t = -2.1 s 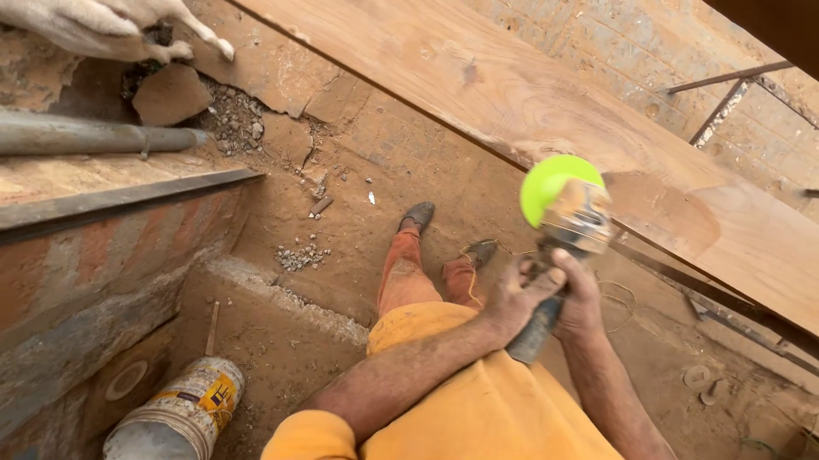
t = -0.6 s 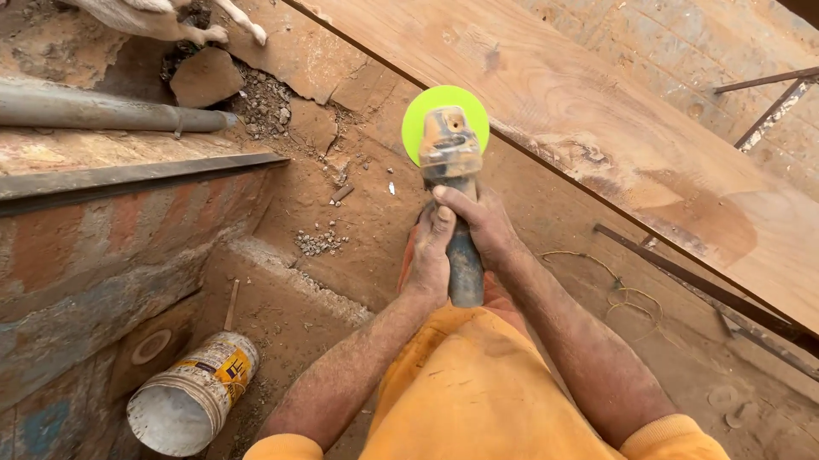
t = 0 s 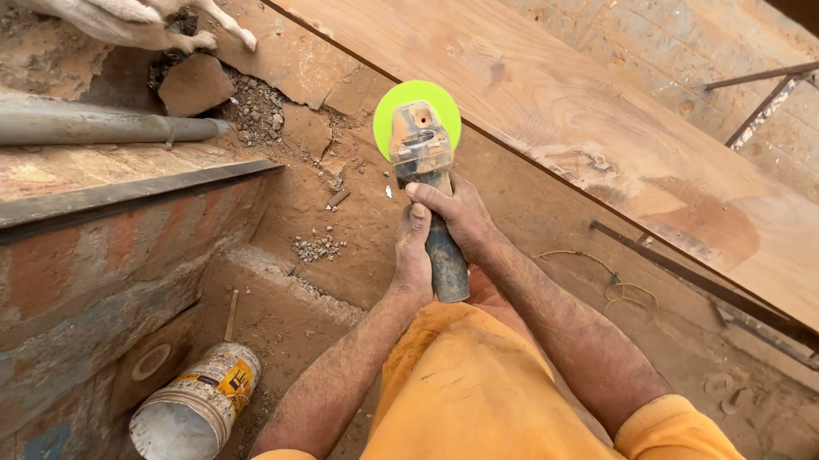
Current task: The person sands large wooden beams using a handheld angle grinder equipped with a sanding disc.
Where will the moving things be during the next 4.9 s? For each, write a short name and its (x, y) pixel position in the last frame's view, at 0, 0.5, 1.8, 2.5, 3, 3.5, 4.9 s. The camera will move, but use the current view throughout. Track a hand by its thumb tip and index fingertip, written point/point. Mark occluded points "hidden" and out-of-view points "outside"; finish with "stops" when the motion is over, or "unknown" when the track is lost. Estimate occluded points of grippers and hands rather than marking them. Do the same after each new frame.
angle grinder with green sanding disc: (425, 179) (583, 259) (585, 252) (677, 341) (490, 205) (679, 307) (520, 246)
left hand: (422, 206)/(441, 195) (573, 295)/(560, 285) (574, 280)/(561, 270) (661, 376)/(623, 354) (485, 234)/(495, 224) (665, 325)/(630, 314) (502, 272)/(513, 251)
right hand: (420, 189)/(424, 184) (578, 274)/(559, 264) (578, 261)/(564, 252) (678, 356)/(652, 335) (484, 216)/(481, 204) (679, 307)/(650, 293) (514, 263)/(517, 241)

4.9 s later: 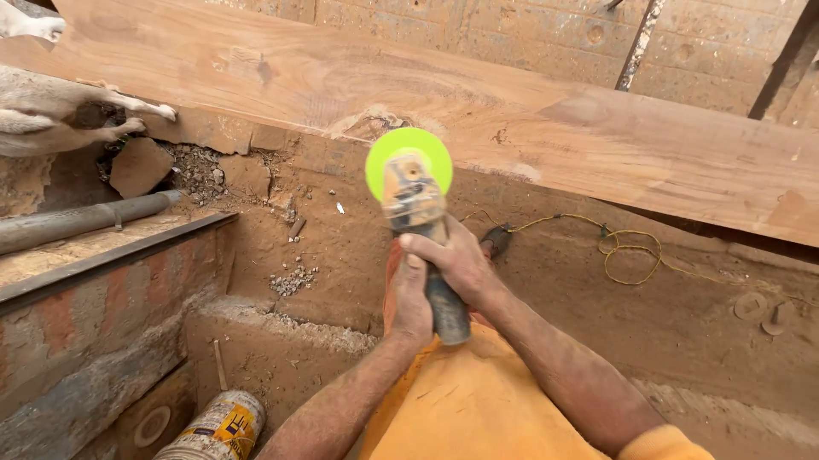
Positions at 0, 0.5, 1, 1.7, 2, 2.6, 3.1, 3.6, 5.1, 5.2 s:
angle grinder with green sanding disc: (420, 224) (546, 243) (583, 219) (372, 142) (469, 172) (730, 234) (475, 193) (667, 245) (556, 203) (467, 198)
left hand: (405, 252)/(423, 231) (533, 273)/(533, 266) (576, 248)/(557, 246) (364, 163)/(405, 168) (467, 201)/(477, 200) (728, 255)/(683, 259) (476, 221)/(490, 213) (660, 268)/(625, 273) (547, 227)/(551, 222) (461, 224)/(472, 216)
right hand: (408, 239)/(422, 220) (534, 252)/(524, 245) (581, 223)/(563, 217) (357, 146)/(379, 141) (463, 177)/(462, 177) (737, 238)/(705, 233) (471, 203)/(476, 190) (666, 242)/(643, 237) (549, 211)/(545, 195) (463, 210)/(465, 200)

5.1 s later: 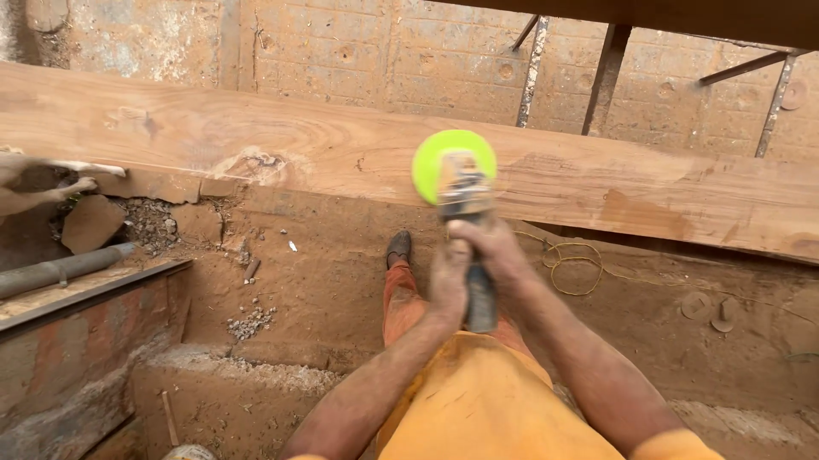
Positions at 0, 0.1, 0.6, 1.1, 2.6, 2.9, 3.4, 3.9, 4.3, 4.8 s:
angle grinder with green sanding disc: (466, 217) (381, 217) (578, 243) (535, 244) (281, 241) (424, 255) (335, 215) (329, 215) (375, 228) (342, 242)
left hand: (456, 241)/(469, 235) (375, 244)/(395, 234) (570, 271)/(560, 268) (528, 269)/(522, 271) (280, 267)/(324, 250) (421, 286)/(432, 278) (331, 240)/(360, 235) (324, 241)/(352, 238) (370, 254)/(392, 253) (342, 275)/(368, 256)
right hand: (451, 226)/(457, 209) (368, 231)/(382, 219) (570, 251)/(556, 247) (524, 251)/(516, 251) (263, 257)/(295, 241) (412, 267)/(417, 255) (324, 222)/(338, 221) (317, 222)/(333, 218) (364, 235)/(372, 230) (324, 259)/(336, 250)

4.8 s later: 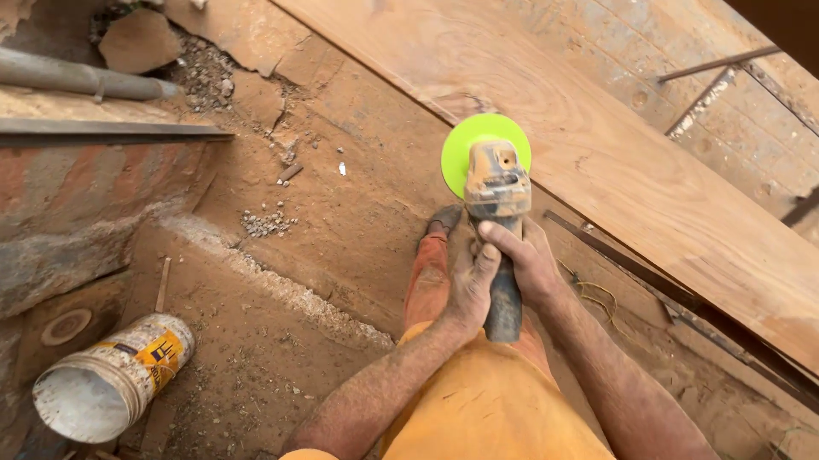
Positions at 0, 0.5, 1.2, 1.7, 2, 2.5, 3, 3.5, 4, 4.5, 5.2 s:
angle grinder with green sanding disc: (496, 215) (642, 341) (630, 321) (644, 338) (746, 412) (808, 434) (742, 390) outside (646, 263) outside (742, 323)
left hand: (490, 250)/(500, 237) (636, 374)/(619, 350) (611, 341)/(613, 331) (631, 368)/(631, 354) (734, 438)/(712, 423) (799, 458)/(758, 436) (721, 414)/(716, 395) outside (635, 290)/(645, 277) outside/(789, 366) (738, 348)/(714, 329)
right hand: (488, 227)/(481, 219) (637, 353)/(616, 335) (633, 341)/(613, 315) (647, 358)/(623, 330) (744, 425)/(712, 403) outside/(774, 417) (771, 426)/(726, 380) outside (658, 282)/(631, 259) outside/(810, 347) (769, 345)/(727, 309)

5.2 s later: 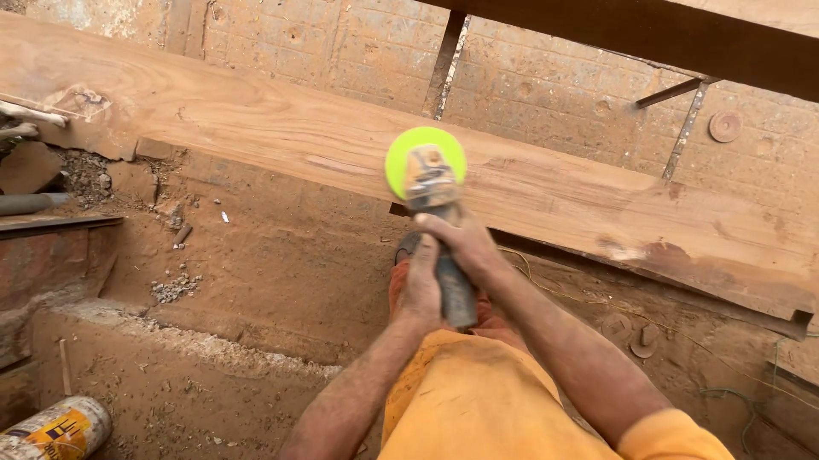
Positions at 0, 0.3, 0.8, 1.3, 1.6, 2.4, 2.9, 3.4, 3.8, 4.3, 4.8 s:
angle grinder with green sanding disc: (434, 212) (457, 222) (482, 240) (550, 224) (723, 263) (599, 252) (493, 243) (617, 281) (506, 261) (424, 249) (689, 331)
left hand: (425, 234)/(447, 230) (444, 245)/(466, 242) (468, 263)/(491, 266) (536, 246)/(550, 246) (720, 275)/(695, 288) (587, 276)/(588, 281) (482, 267)/(503, 269) (608, 309)/(597, 307) (493, 289)/(502, 286) (410, 278)/(434, 266) (682, 357)/(650, 355)
right hand: (419, 218)/(433, 206) (442, 228)/(456, 217) (467, 246)/(473, 239) (550, 230)/(541, 223) (734, 258)/(699, 258) (594, 256)/(582, 252) (485, 255)/(485, 234) (613, 289)/(597, 279) (492, 270)/(491, 262) (409, 263)/(422, 249) (691, 337)/(667, 327)

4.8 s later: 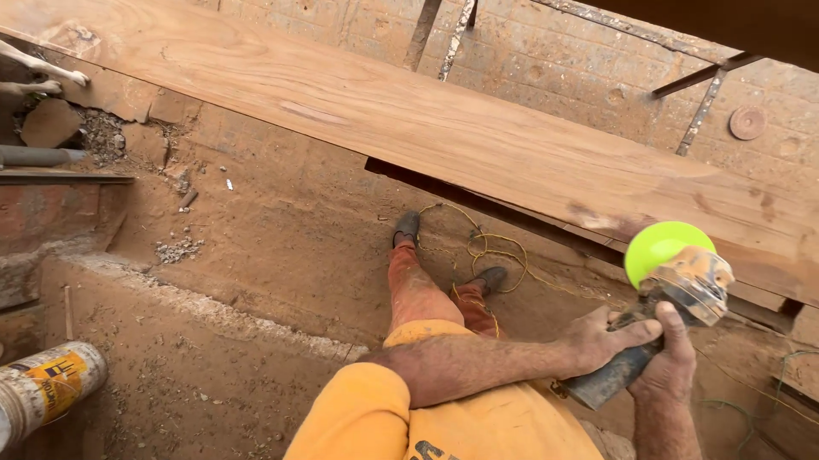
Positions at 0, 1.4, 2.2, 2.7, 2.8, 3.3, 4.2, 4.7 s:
angle grinder with green sanding disc: (663, 304) (750, 351) (592, 289) (672, 314) (590, 281) (583, 280) (449, 249) (717, 319)
left hand: (650, 328)/(623, 331) (739, 372)/(717, 378) (580, 318)/(589, 303) (661, 336)/(643, 340) (577, 308)/(580, 303) (576, 312)/(583, 296) (443, 279)/(470, 270) (706, 345)/(671, 333)
right hand: (664, 310)/(643, 302) (751, 353)/(719, 338) (586, 306)/(579, 283) (665, 316)/(648, 315) (582, 290)/(572, 278) (577, 297)/(571, 283) (445, 266)/(452, 243) (717, 326)/(693, 310)

